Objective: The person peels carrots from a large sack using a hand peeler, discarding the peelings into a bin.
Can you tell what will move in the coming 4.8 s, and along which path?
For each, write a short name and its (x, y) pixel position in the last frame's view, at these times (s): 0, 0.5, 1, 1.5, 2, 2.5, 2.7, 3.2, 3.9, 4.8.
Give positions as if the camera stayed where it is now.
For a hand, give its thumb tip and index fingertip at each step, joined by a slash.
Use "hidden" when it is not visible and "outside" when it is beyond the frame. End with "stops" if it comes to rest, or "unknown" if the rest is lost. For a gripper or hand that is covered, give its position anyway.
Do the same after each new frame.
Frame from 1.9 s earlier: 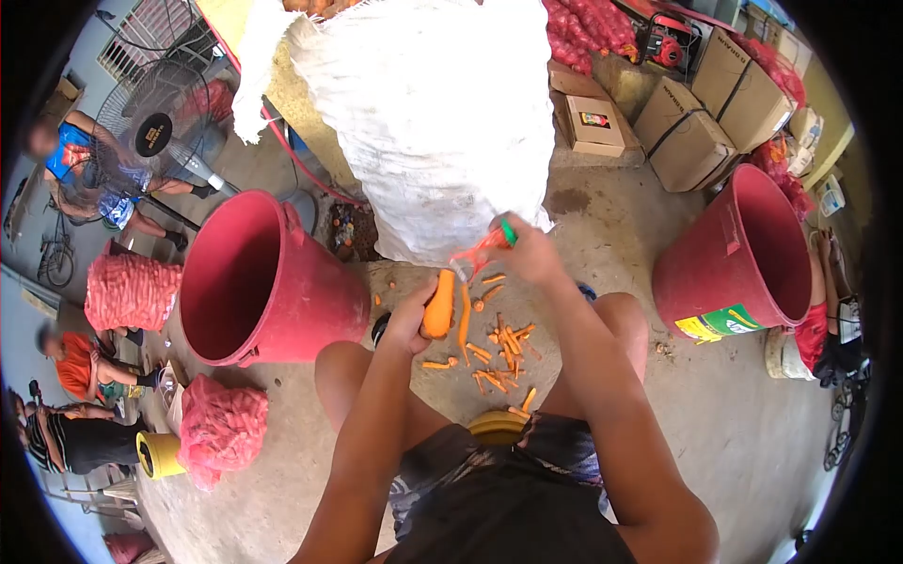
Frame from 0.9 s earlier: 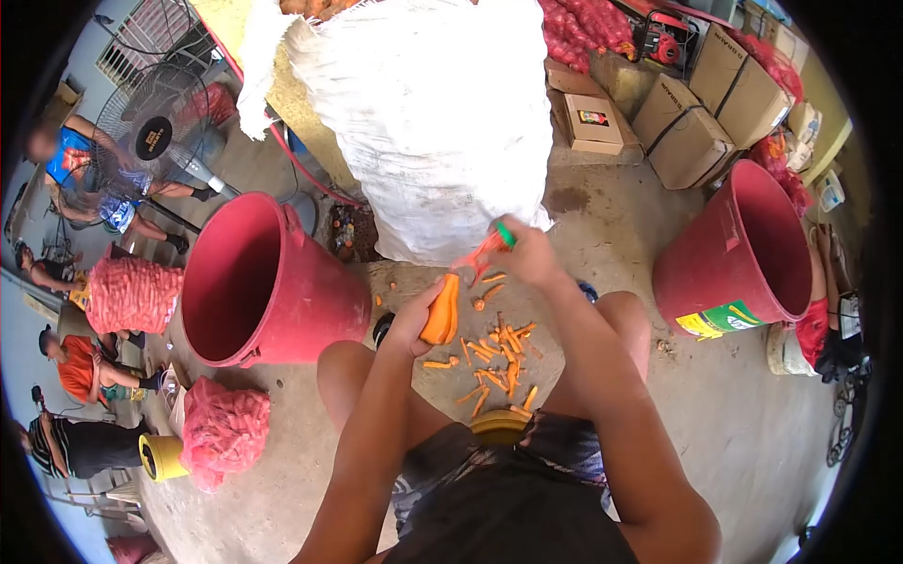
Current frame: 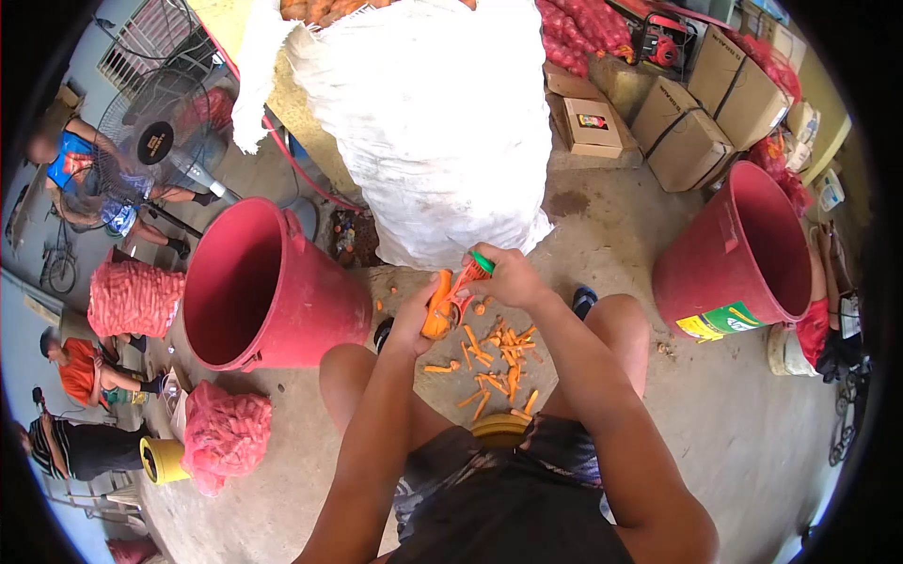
thick tapered carrot: (439, 305) (439, 311) (440, 314) (437, 309) (440, 309) (445, 307) (445, 317) (446, 310) (442, 311) (454, 287)
orange hand peeler: (460, 289) (469, 271) (477, 259) (458, 309) (464, 301) (467, 292) (489, 249) (479, 259) (475, 272) (475, 312)
green-handled knife: (480, 259) (491, 248) (503, 231) (472, 283) (477, 276) (479, 266) (512, 222) (499, 233) (493, 253) (479, 289)
left hand: (434, 274)/(451, 275) (433, 282)/(450, 289) (436, 282)/(452, 287) (431, 278)/(448, 281) (436, 280)/(454, 280) (439, 282)/(457, 285) (443, 288)/(461, 295) (438, 282)/(458, 289) (436, 284)/(459, 290) (463, 291)/(463, 292)
right hand: (465, 290)/(472, 263) (475, 280)/(485, 251) (481, 269)/(495, 242) (465, 302)/(470, 272) (464, 307)/(468, 276) (473, 298)/(478, 267) (493, 252)/(509, 231) (487, 261)/(499, 236) (476, 291)/(482, 262) (489, 297)/(486, 290)

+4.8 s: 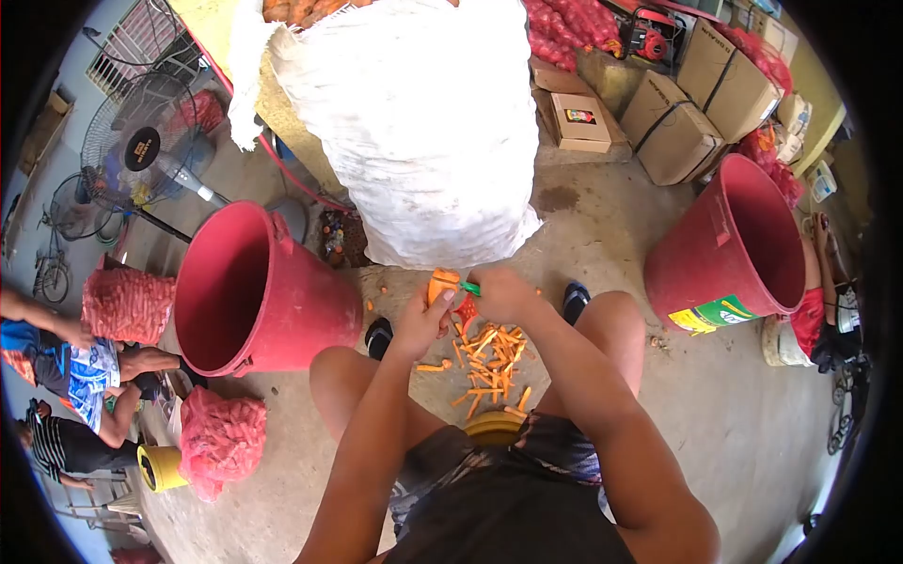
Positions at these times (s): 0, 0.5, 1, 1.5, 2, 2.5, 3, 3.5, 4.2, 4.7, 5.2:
thick tapered carrot: (442, 286) (426, 303) hidden hidden hidden hidden hidden hidden hidden hidden hidden
short stubby carrot: hidden hidden hidden hidden hidden hidden hidden hidden (348, 181) (393, 265) (421, 276)
orange hand peeler: (464, 312) (502, 347) (514, 305) (521, 271) (521, 270) (477, 163) (450, 129) (519, 267) (499, 293) (472, 278) (449, 305)
green-handled knife: (467, 288) (480, 318) (508, 273) (521, 245) (522, 240) (510, 123) (459, 64) (541, 224) (528, 257) (515, 245) (486, 258)
left hand: (450, 290)/(451, 291) (438, 318)/(427, 286) (252, 214)/(219, 192) (432, 142)/(395, 111) (400, 18)/(395, 4) (402, 39)/(395, 37) (395, 40)/(390, 39) (471, 17)/outside (321, 196)/(320, 166) (386, 272)/(384, 248) (404, 272)/(417, 250)
right hand: (477, 295)/(475, 288) (503, 330)/(500, 329) (525, 284)/(514, 280) (535, 255)/(526, 247) (530, 252)/(524, 243) (499, 130)/(507, 140) (476, 95)/(476, 111) (543, 246)/(535, 243) (521, 272)/(517, 265) (498, 261)/(494, 256) (498, 265)/(503, 253)

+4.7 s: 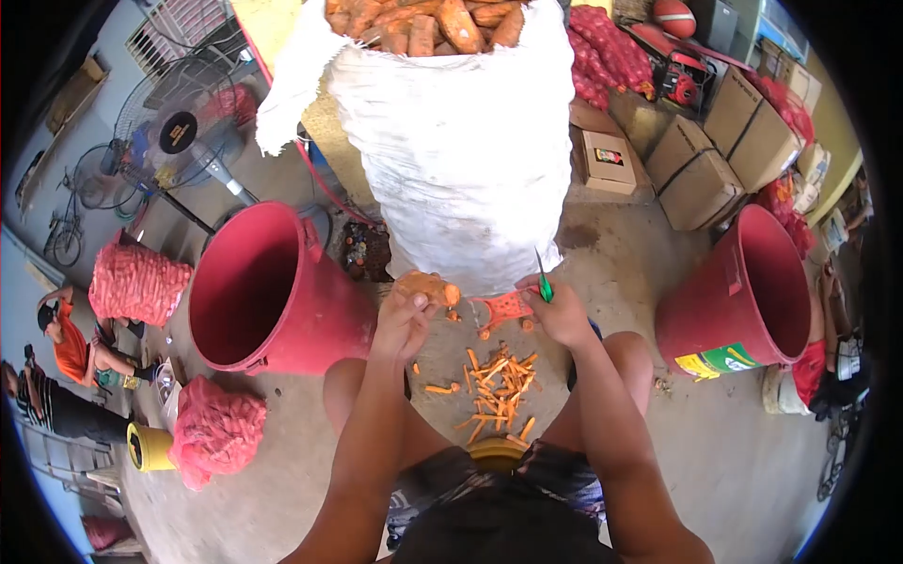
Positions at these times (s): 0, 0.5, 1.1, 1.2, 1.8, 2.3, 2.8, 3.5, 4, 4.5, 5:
short stubby carrot: (427, 289) (453, 302) (465, 304) (468, 301) (461, 303) (443, 296) (463, 295) (440, 292) (426, 295) (461, 321) (464, 327)
orange hand peeler: (499, 309) (473, 333) (485, 319) (485, 318) (483, 328) (465, 323) (483, 339) (469, 328) (492, 303) (481, 318) (487, 312)
green-handled knife: (543, 282) (514, 291) (490, 288) (489, 287) (480, 309) (486, 309) (491, 296) (506, 293) (529, 281) (504, 293) (506, 293)
left hand: (421, 295)/(419, 271) (438, 297)/(451, 276) (447, 286)/(465, 273) (449, 285)/(469, 273) (435, 286)/(464, 279) (415, 289)/(430, 278) (445, 310)/(450, 285) (441, 318)/(439, 275) (437, 309)/(423, 272) (457, 304)/(463, 299) (458, 307)/(472, 306)
right hand: (526, 296)/(523, 291) (524, 299)/(530, 288) (466, 341)/(494, 302) (463, 342)/(493, 303) (454, 339)/(488, 319) (460, 332)/(492, 325) (476, 296)/(485, 318) (491, 304)/(494, 307) (507, 296)/(508, 291) (488, 322)/(497, 298) (489, 319)/(497, 292)

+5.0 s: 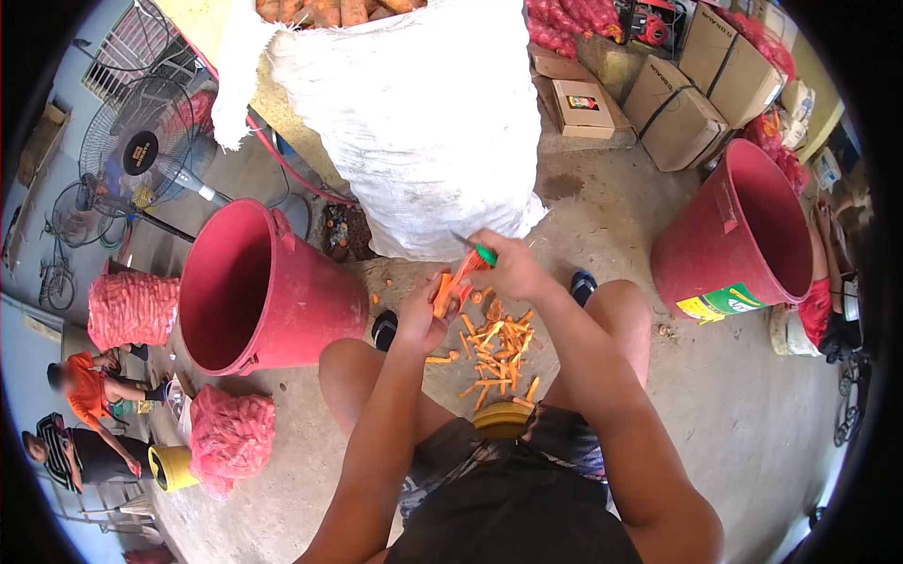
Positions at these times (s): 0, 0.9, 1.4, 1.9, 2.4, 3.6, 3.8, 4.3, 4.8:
short stubby carrot: (443, 293) (443, 300) (444, 301) (448, 301) (448, 301) (432, 277) (437, 283) (211, 300) hidden
orange hand peeler: (463, 274) (468, 263) (470, 262) (470, 276) (481, 254) (451, 304) (460, 303) (517, 304) (498, 293)
green-handled knife: (480, 251) (492, 234) (492, 235) (485, 254) (503, 228) (454, 293) (464, 282) (505, 272) (495, 264)
left hand: (434, 273)/(448, 270) (433, 276)/(457, 279) (432, 275)/(456, 281) (436, 276)/(455, 286) (438, 278)/(456, 287) (416, 265)/(430, 273) (421, 269)/(432, 277) (201, 270)/(219, 244) outside/(339, 2)
right hand: (466, 281)/(471, 252) (480, 263)/(485, 231) (484, 262)/(492, 234) (477, 278)/(481, 246) (487, 261)/(495, 229) (458, 300)/(461, 281) (465, 291)/(470, 279) (525, 285)/(523, 279) (512, 270)/(506, 262)

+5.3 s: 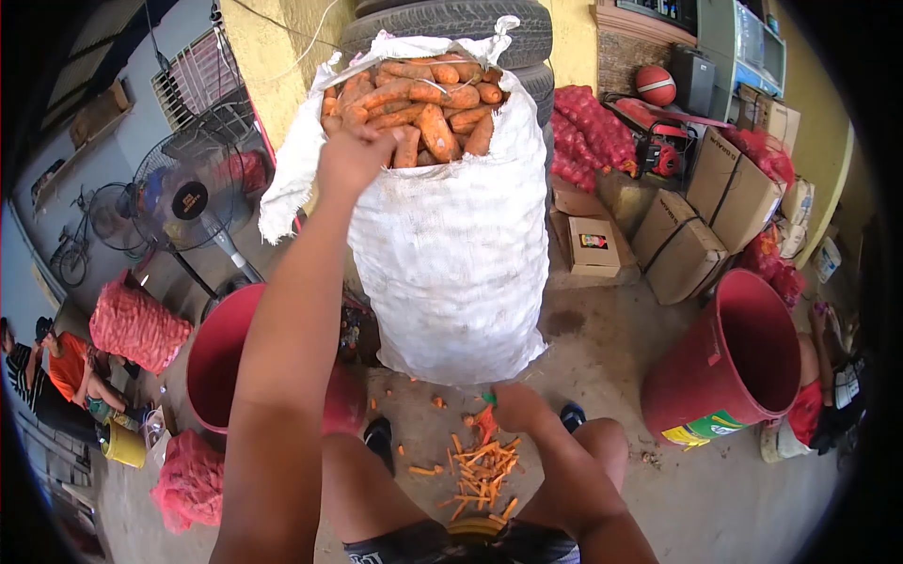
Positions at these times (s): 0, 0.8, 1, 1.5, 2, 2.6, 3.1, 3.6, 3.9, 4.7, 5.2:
long slender carrot: (405, 147) (402, 124) (373, 90) (429, 361) (434, 399) (434, 408) (429, 416) (431, 415) (436, 419) (429, 421) (426, 417)
orange hand peeler: (484, 424) (490, 423) (491, 416) (462, 400) (481, 436) (449, 407) (461, 395) (450, 414) (469, 386) (476, 378) (457, 399)
green-handled knife: (487, 398) (491, 395) (496, 389) (486, 377) (476, 403) (469, 387) (483, 380) (469, 395) (490, 368) (502, 360) (482, 382)
left hand: (398, 138)/(375, 148) (415, 135)/(393, 137) (361, 69)/(359, 80) (423, 348)/(434, 352) (432, 396)/(435, 387) (429, 390)/(439, 383) (425, 395)/(438, 394) (428, 392)/(444, 396) (432, 395)/(446, 405) (424, 398)/(439, 400) (423, 393)/(439, 398)
right hand: (501, 406)/(496, 400) (504, 404)/(497, 392) (506, 398)/(502, 386) (482, 388)/(480, 378) (484, 418)/(487, 412) (452, 416)/(459, 390) (462, 404)/(475, 380) (454, 415)/(466, 387) (470, 393)/(489, 370) (477, 382)/(494, 363) (459, 404)/(471, 377)

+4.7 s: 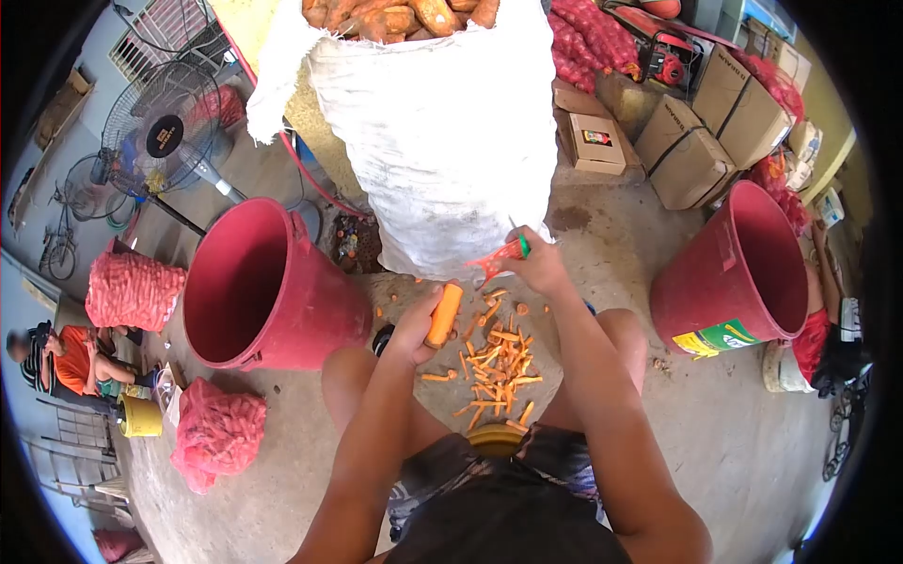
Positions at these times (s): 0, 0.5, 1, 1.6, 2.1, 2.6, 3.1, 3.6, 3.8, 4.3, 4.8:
long slender carrot: (444, 314) (441, 311) (441, 309) (448, 318) (447, 317) (447, 318) (429, 299) (433, 308) (414, 294) (232, 328) hidden
orange hand peeler: (494, 262) (475, 286) (459, 308) (486, 268) (484, 272) (469, 305) (458, 319) (495, 308) (486, 309) (482, 298) (491, 207)
green-handled knife: (521, 241) (501, 265) (482, 283) (509, 247) (515, 250) (488, 287) (458, 309) (496, 280) (488, 285) (503, 269) (553, 195)
left hand: (438, 288)/(455, 289) (437, 283)/(454, 288) (434, 277)/(456, 283) (443, 283)/(462, 294) (440, 283)/(458, 295) (439, 280)/(461, 288) (421, 275)/(428, 281) (426, 287)/(430, 293) (399, 271)/(407, 278) (413, 267)/(409, 248) (415, 260)/(419, 259)
right hand: (495, 266)/(512, 246) (478, 292)/(488, 261) (467, 306)/(472, 276) (489, 274)/(501, 248) (488, 277)/(504, 251) (471, 316)/(474, 282) (469, 314)/(465, 296) (500, 299)/(507, 282) (495, 302)/(500, 284) (505, 283)/(495, 273) (523, 201)/(523, 191)

